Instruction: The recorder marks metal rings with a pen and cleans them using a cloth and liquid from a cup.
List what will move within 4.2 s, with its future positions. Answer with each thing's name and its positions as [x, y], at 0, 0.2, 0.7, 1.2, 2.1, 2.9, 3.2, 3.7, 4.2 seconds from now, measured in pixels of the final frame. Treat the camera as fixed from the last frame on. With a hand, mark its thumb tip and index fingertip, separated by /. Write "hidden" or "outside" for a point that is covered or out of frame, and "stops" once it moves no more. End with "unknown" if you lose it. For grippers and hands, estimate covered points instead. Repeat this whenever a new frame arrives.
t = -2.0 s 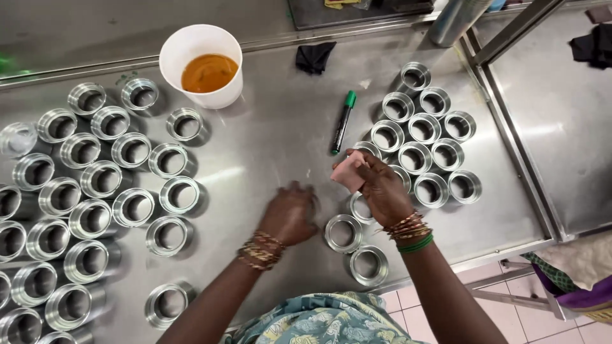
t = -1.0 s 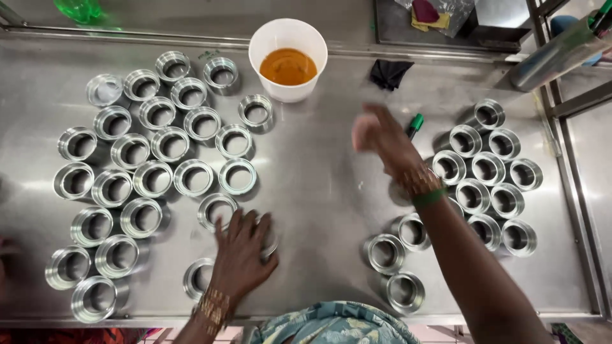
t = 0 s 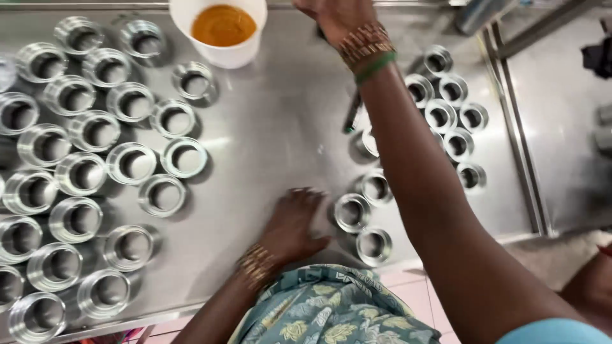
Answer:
pink cloth: [339, 73] [409, 99] [404, 149] [400, 187] hidden [406, 195] [451, 193] [441, 203] [391, 160]
shiny metal ring: [351, 212] [365, 214] [339, 211] [247, 220] [209, 238] stops
shiny metal ring: [373, 246] [373, 246] [373, 246] [373, 246] [336, 226] [249, 170] [254, 176] stops
shiny metal ring: hidden hidden hidden hidden [214, 268] [214, 268] [214, 268] [224, 265] [281, 228]
left hand: [323, 238]/[318, 193] [358, 236]/[362, 192] [324, 213]/[308, 204] [288, 227]/[273, 188] [347, 216]/[322, 196] [287, 184]/[266, 143] [384, 223]/[361, 175] [277, 237]/[234, 218] [299, 235]/[256, 216]

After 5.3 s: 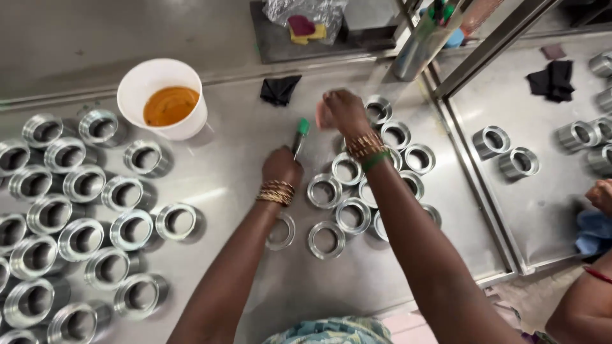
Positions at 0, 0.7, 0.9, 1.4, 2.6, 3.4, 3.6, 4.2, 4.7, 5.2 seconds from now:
black and green marker pen: [298, 143] [310, 239] [318, 273] [316, 232] [367, 224] [396, 193] [402, 195] [358, 225] [365, 170] [412, 144]
green marker cap: [303, 126] [263, 201] [247, 230] [196, 324] hidden hidden hidden hidden hidden hidden
left hand: [294, 159]/[286, 156] [296, 250]/[291, 252] [290, 272]/[295, 284] [194, 280]/[219, 301] [242, 264]/[245, 288] [256, 260]/[254, 282] [251, 261]/[250, 285] [256, 260]/[253, 282] [254, 259]/[251, 278] [250, 254]/[246, 274]
right hand: [323, 98]/[324, 96] [300, 240]/[297, 246] [303, 269]/[302, 286] [312, 224]/[307, 222] [365, 218]/[357, 222] [394, 181]/[393, 192] [401, 181]/[401, 193] [353, 216]/[348, 226] [361, 159]/[358, 168] [406, 136]/[401, 145]

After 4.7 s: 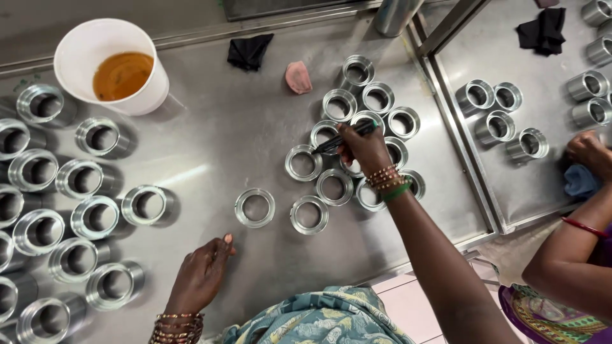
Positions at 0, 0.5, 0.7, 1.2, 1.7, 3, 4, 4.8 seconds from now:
black and green marker pen: [345, 138] [395, 108] [397, 99] [382, 118] [401, 100] [456, 147] [463, 193] [434, 214]
left hand: [229, 237]/[228, 256] [225, 232]/[225, 251] [227, 232]/[227, 253] [226, 228]/[227, 251] [219, 234]/[219, 251] [236, 230]/[233, 247] [259, 229]/[251, 243] [273, 238]/[259, 256]
right hand: [342, 125]/[339, 135] [391, 97]/[385, 108] [400, 86]/[393, 95] [393, 105]/[387, 115] [406, 84]/[399, 93] [465, 135]/[453, 142] [469, 183]/[460, 187] [438, 203]/[427, 209]

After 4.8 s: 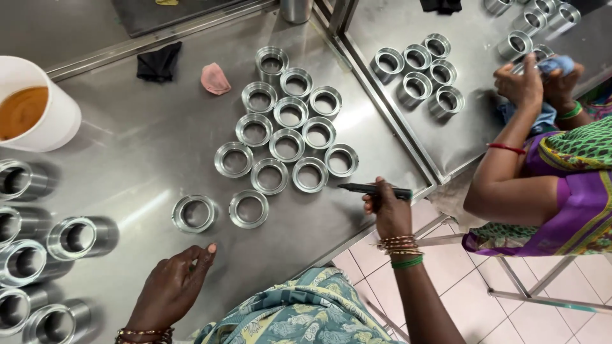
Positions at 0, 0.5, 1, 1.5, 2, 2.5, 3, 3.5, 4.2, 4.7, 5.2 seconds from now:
pink cloth: [214, 78] [214, 78] [214, 78] [214, 78] [214, 78] [214, 78] [234, 78] [240, 70] [216, 112] [286, 178] [212, 273]
black and green marker pen: [376, 190] [309, 241] outside outside [183, 330] [167, 295] outside outside outside outside outside
shiny metal ring: [193, 214] [193, 214] [193, 214] [193, 214] [193, 214] [193, 214] [170, 247] [145, 249] [53, 319] outside outside
left hand: [215, 246]/[207, 268] [204, 248]/[229, 260] outside/[188, 329] outside/[164, 314] [167, 305]/[225, 294] [174, 278]/[180, 283] [199, 241]/[145, 209] [190, 242]/[161, 208] [144, 275]/[102, 233] [182, 306]/[178, 291] [153, 327]/[145, 310]
right hand: [375, 178]/[368, 186] [326, 214]/[315, 223] [178, 322]/[189, 333] [168, 302]/[179, 312] [215, 278]/[223, 285] [233, 231]/[227, 219] [232, 72]/[248, 63] [238, 62]/[249, 53] [220, 95]/[219, 97] [276, 167]/[280, 179] [194, 250]/[207, 254]

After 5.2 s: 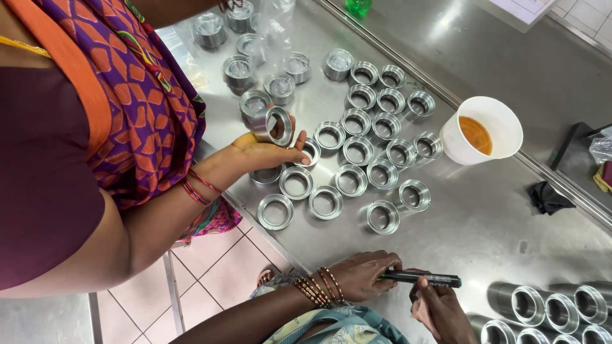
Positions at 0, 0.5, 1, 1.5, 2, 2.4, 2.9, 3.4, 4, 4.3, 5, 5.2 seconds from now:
pink cloth: [421, 308] [428, 308] [450, 322] [455, 329] [440, 275] [468, 277] [468, 288] [446, 284] [440, 280] [435, 272] [432, 240] [442, 246]
black and green marker pen: [421, 278] [431, 284] [457, 297] [459, 308] [441, 259] [472, 260] [469, 268] [444, 260] [430, 258] [426, 253] [385, 212] [383, 224]
green marker cap: [384, 274] [392, 277] [419, 286] [358, 275] [310, 267] [328, 258] [351, 246] [369, 268] [382, 263] [385, 254] [359, 217] hidden
shiny metal ring: [274, 126] [274, 126] [274, 126] [274, 126] [274, 126] [358, 258] [320, 214] stops
left hand: [394, 287]/[396, 273] [399, 295]/[401, 280] [421, 316]/[424, 300] [425, 332]/[417, 312] [323, 275]/[312, 277] [357, 282]/[333, 243] [362, 252]/[335, 206] [377, 280]/[370, 233] [386, 290]/[389, 241] [391, 289]/[393, 244] [375, 228]/[369, 227] [375, 241]/[364, 242]
right hand: [421, 280]/[409, 287] [428, 280]/[414, 286] [452, 302]/[440, 309] [456, 306]/[446, 318] [433, 250]/[432, 273] [461, 250]/[453, 266] [466, 259]/[457, 280] [438, 250]/[425, 261] [417, 253]/[405, 263] [413, 257]/[401, 265] [422, 232]/[404, 245] [429, 243]/[413, 251]

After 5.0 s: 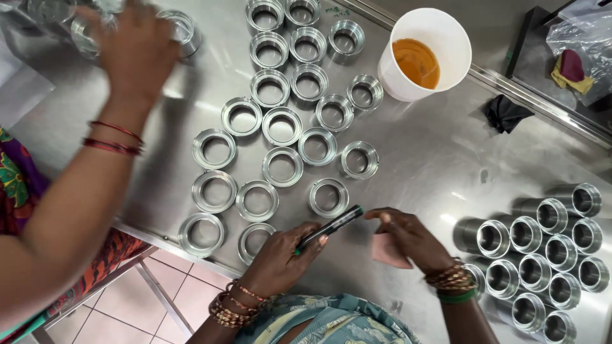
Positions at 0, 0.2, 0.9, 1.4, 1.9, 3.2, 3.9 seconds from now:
pink cloth: [388, 249] [402, 249] [364, 245] [370, 250] [493, 266] [404, 279] [541, 305]
black and green marker pen: [331, 227] [332, 239] [353, 222] [357, 227] hidden [303, 297] [303, 297]
green marker cap: [299, 250] hidden hidden hidden hidden [276, 282] [276, 282]
shiny metal ring: [471, 279] [471, 279] [471, 279] [471, 279] [471, 279] [419, 279] [278, 224]
left hand: [326, 241]/[323, 232] [330, 254]/[321, 251] [342, 250]/[336, 211] [347, 255]/[341, 217] [340, 290]/[334, 273] [411, 281]/[398, 258] [445, 242]/[464, 200]
right hand: [381, 215]/[367, 226] [391, 221]/[378, 226] [353, 214]/[346, 225] [361, 219]/[351, 233] [501, 261]/[487, 249] [439, 259]/[414, 245] [565, 309]/[555, 290]

